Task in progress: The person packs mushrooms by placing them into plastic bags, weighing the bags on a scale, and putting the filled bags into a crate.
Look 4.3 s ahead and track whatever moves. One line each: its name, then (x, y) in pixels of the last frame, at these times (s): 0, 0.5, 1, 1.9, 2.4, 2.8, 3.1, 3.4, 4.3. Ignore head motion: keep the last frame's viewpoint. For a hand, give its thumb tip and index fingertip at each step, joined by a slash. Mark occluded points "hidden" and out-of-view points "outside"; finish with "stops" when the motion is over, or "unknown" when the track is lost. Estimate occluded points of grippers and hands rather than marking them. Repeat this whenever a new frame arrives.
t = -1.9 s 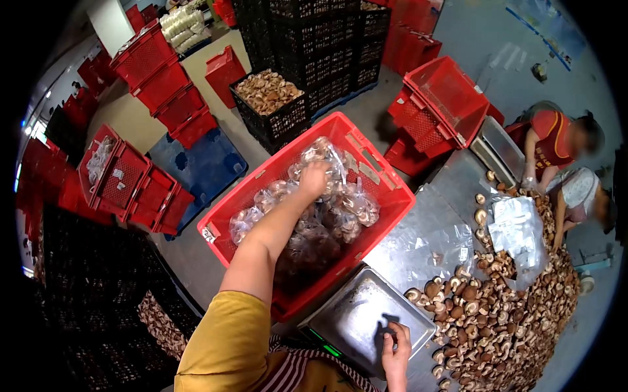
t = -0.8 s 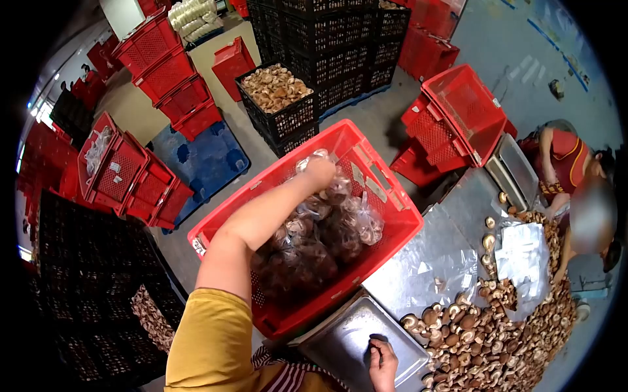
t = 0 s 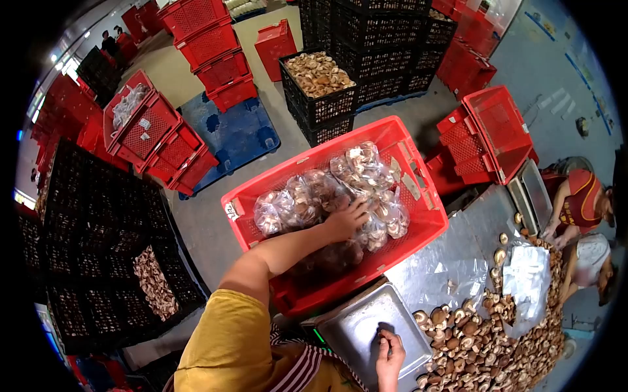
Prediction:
clear plastic bag with white label: (456, 279) (456, 279) (456, 279) (484, 333) outside outside outside outside outside
left hand: (355, 224)/(367, 212) (338, 227)/(352, 211) (327, 297)/(337, 284) (382, 353)/(392, 335) (403, 390)/(407, 388) outside outside outside outside
right hand: (384, 340)/(383, 335) (380, 380)/(383, 375) (444, 356)/(443, 352) (484, 372)/(485, 370) outside outside outside outside outside

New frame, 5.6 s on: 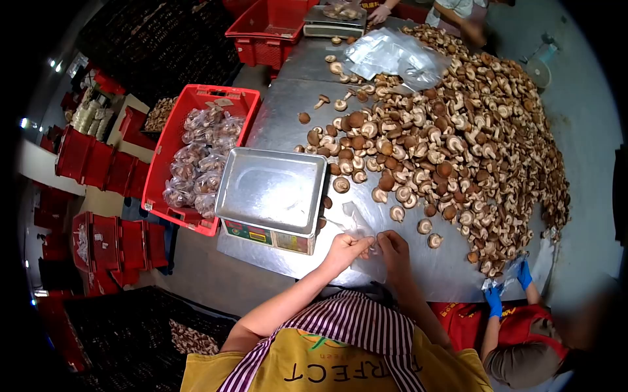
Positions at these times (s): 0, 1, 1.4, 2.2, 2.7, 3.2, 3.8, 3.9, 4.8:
clear plastic bag with white label: (361, 240) (377, 242) (381, 270) (408, 183) (393, 222) (387, 236) (387, 268) (367, 268) (366, 255)
left hand: (371, 238)/(370, 250) (358, 240)/(356, 243) (374, 263)/(379, 237) (408, 153)/(416, 135) (387, 195)/(395, 187) (378, 224)/(387, 213) (356, 263)/(356, 264) (338, 244)/(339, 247) (325, 234)/(338, 235)
right hand: (380, 236)/(378, 244) (411, 231)/(404, 235) (403, 246)/(396, 254) (438, 144)/(448, 132) (404, 183)/(411, 170) (394, 238)/(405, 216) (430, 257)/(423, 260) (409, 271)/(404, 276) (407, 253)/(393, 249)

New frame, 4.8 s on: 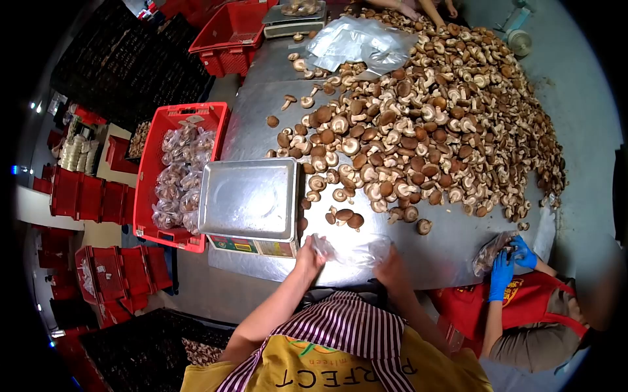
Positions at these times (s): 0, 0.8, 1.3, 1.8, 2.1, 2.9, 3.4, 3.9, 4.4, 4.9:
clear plastic bag with white label: (351, 252) (381, 206) (376, 201) (378, 198) (376, 208) (373, 206) (373, 201) (382, 212) (375, 220) (372, 217)
brown shiitake mushroom: hidden hidden hidden hidden hidden (376, 167) (375, 168) (387, 186) (382, 200) (391, 199)
left hand: (307, 236)/(320, 235) (364, 156)/(367, 163) (362, 148)/(364, 159) (385, 156)/(382, 167) (374, 167)/(372, 174) (355, 196)/(352, 183) (347, 185)/(345, 176) (374, 189)/(373, 179) (363, 194)/(370, 195) (345, 196)/(352, 198)
right hand: (394, 244)/(379, 241) (431, 185)/(416, 186) (414, 175)/(406, 181) (401, 165)/(393, 170) (395, 184)/(401, 179) (369, 177)/(371, 157) (369, 176)/(373, 160) (382, 197)/(390, 175) (375, 206)/(382, 188) (383, 207)/(386, 188)

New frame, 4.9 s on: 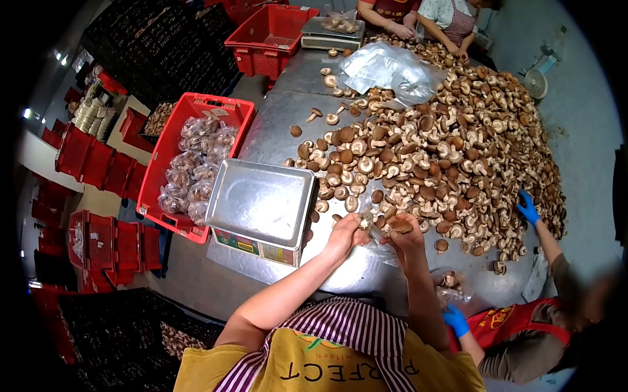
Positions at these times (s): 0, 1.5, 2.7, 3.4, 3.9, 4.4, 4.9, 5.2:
clear plastic bag with white label: (379, 240) (387, 234) (388, 230) (383, 256) (347, 235) (224, 201) (224, 199) (218, 201)
left hand: (357, 217)/(364, 220) (361, 203)/(367, 201) (394, 204)/(397, 200) (349, 240)/(357, 231) (306, 213)/(315, 195) (202, 197)/(201, 178) (209, 194)/(198, 167) (212, 186)/(202, 159)
right hand: (391, 233)/(397, 216) (424, 238)/(420, 234) (411, 211)/(411, 203) (421, 254)/(417, 246) (403, 244)/(398, 236) (276, 212)/(271, 208) (265, 198)/(269, 179) (198, 189)/(196, 180)

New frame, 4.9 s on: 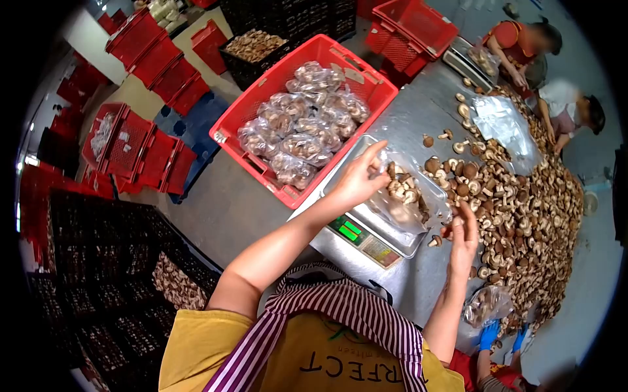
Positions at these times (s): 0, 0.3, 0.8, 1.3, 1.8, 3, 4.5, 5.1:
clear plastic bag with white label: (407, 196) (396, 194) (403, 192) (401, 190) (395, 193) (403, 205) (381, 199) (377, 192)
brown shiitake mushroom: hidden hidden (400, 195) (398, 193) (490, 199) hidden hidden hidden
left hand: (387, 180)/(385, 143) (394, 173)/(395, 139) (373, 195)/(390, 168) (377, 185)/(389, 164) (370, 177)/(376, 155) (398, 184)/(397, 187) (409, 199)/(408, 205) (419, 205)/(425, 201)
right hand: (456, 220)/(462, 204) (435, 191)/(431, 177) (406, 208)/(417, 189) (397, 201)/(406, 183) (481, 198)/(497, 189) (454, 217)/(447, 218) (424, 187)/(414, 184) (402, 211)/(407, 198)

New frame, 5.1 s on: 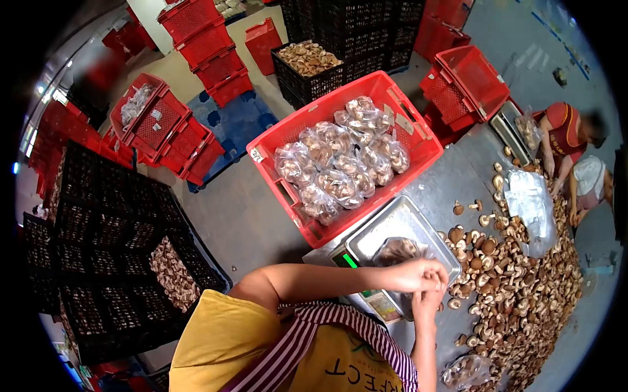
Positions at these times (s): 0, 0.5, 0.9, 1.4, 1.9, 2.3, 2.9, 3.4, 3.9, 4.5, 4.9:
clear plastic bag with white label: (402, 261) (405, 267) (403, 265) (404, 264) (403, 264) (404, 267) (388, 256) (344, 185) (340, 192) (341, 177) (341, 177)
left hand: (438, 288)/(444, 284) (323, 216)/(326, 212) (327, 210)/(332, 205) (327, 215)/(329, 213) (356, 201)/(366, 180) (370, 194)/(373, 183) (379, 252)/(383, 242) (338, 190)/(333, 185) (334, 195)/(339, 183) (339, 208)/(346, 197) (357, 216)/(368, 207)
right hand: (419, 282)/(427, 270) (428, 274)/(428, 274) (429, 270)/(430, 271) (429, 269)/(430, 269) (427, 270)/(428, 270) (432, 276)/(431, 275) (408, 263)/(411, 257) (424, 291)/(423, 287) (449, 310)/(447, 306) (475, 342)/(476, 339) (459, 382)/(467, 391)

